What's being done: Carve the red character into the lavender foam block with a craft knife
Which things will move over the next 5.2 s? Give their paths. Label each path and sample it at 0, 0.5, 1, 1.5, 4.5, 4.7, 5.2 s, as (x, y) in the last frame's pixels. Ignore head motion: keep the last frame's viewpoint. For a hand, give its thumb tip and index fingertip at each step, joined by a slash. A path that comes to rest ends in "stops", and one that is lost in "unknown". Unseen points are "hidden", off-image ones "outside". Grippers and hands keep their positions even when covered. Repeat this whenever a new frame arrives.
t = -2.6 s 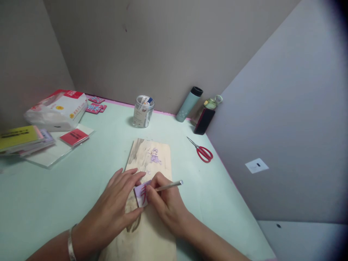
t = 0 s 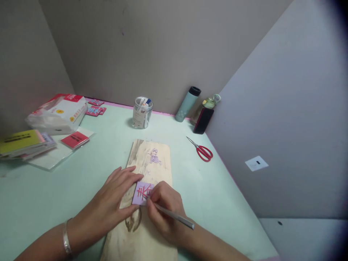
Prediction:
lavender foam block with red character: (143, 194) (143, 194) (143, 194) (143, 194) (177, 161) (180, 161) (148, 199)
silver craft knife: (170, 213) (167, 211) (166, 213) (168, 208) (185, 176) (191, 175) (164, 201)
left hand: (136, 200)/(142, 178) (135, 199)/(143, 178) (136, 198)/(143, 178) (137, 199)/(142, 177) (154, 249)/(175, 216) (145, 216)/(164, 188) (135, 173)/(138, 164)
right hand: (150, 200)/(154, 209) (151, 198)/(153, 207) (150, 198)/(153, 207) (150, 198)/(153, 206) (173, 167)/(180, 168) (176, 166)/(184, 166) (155, 198)/(158, 192)

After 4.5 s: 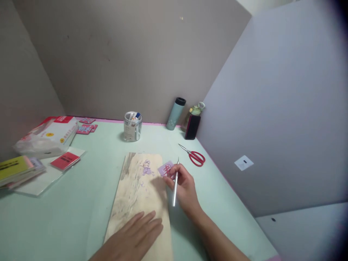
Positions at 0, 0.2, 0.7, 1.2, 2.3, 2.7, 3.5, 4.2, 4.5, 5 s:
lavender foam block with red character: (167, 170) (169, 170) (140, 213) (139, 208) (135, 203) stops
silver craft knife: (176, 184) (181, 183) (156, 212) (177, 195) (162, 215) (162, 217) (160, 218) (159, 222) stops
left hand: outside/(168, 227) (140, 232)/(157, 200) (126, 188)/(130, 178) (130, 215)/(136, 190) (126, 210)/(133, 190) (126, 210)/(134, 190) (128, 210)/(134, 191) stops
right hand: (164, 177)/(171, 177) (165, 175)/(173, 175) (148, 211)/(151, 204) (163, 184)/(150, 192) (147, 210)/(144, 216) (145, 209)/(147, 215) (145, 210)/(147, 215) (145, 212)/(147, 217) stops

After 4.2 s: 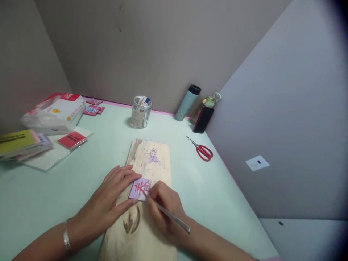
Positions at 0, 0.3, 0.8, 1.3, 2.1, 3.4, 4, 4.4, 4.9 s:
silver craft knife: (166, 212) (166, 211) (167, 211) (168, 211) (171, 211) (172, 196) stops
left hand: (135, 195)/(140, 176) (134, 195)/(141, 176) (135, 194)/(140, 176) (135, 195)/(140, 177) (135, 196)/(140, 177) (136, 201)/(138, 180) stops
right hand: (152, 200)/(153, 205) (152, 200)/(154, 205) (153, 201)/(156, 206) (153, 201)/(157, 207) (154, 202)/(158, 208) (156, 189)/(161, 196) stops

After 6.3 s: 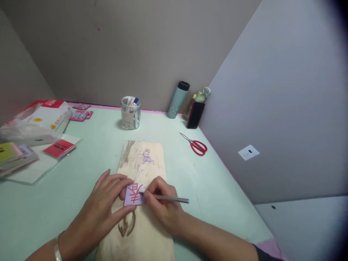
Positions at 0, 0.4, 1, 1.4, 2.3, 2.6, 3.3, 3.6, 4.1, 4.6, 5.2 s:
silver craft knife: (164, 197) (166, 197) (153, 206) (157, 199) (153, 213) (152, 199) (160, 184) (154, 189) (152, 190) (176, 180) (165, 196)
right hand: (146, 194)/(152, 199) (149, 190)/(153, 197) (140, 197)/(133, 193) (146, 190)/(140, 190) (142, 201)/(134, 199) (143, 189)/(139, 192) (151, 178)/(150, 176) (145, 184)/(145, 179) (143, 186)/(140, 179) (157, 175)/(148, 181) (146, 192)/(152, 197)

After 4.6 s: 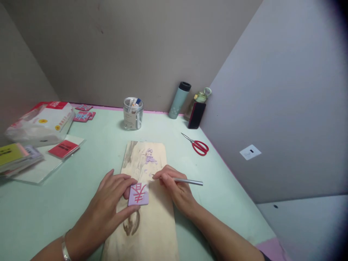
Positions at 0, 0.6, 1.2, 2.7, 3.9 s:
silver craft knife: (179, 180) (169, 196) (169, 196) (169, 195) (170, 191)
right hand: (160, 175)/(152, 180) (150, 192)/(156, 196) stops

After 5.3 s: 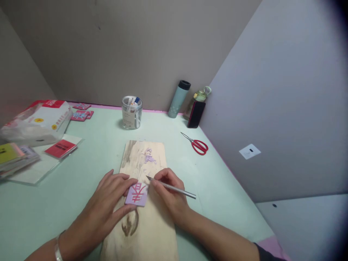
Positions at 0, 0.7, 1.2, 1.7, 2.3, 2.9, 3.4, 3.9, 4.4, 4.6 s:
lavender foam block with red character: (137, 194) (140, 186) (132, 188) stops
silver craft knife: (171, 187) (170, 188) (170, 190) (164, 206) (162, 206) (162, 210) stops
left hand: (132, 201)/(137, 181) (135, 197)/(134, 173) stops
right hand: (153, 182)/(157, 183) (150, 183)/(151, 183) (151, 186)/(153, 190) (145, 201)/(149, 205) (145, 201)/(148, 206) (146, 202)/(149, 208) (147, 202)/(152, 208) stops

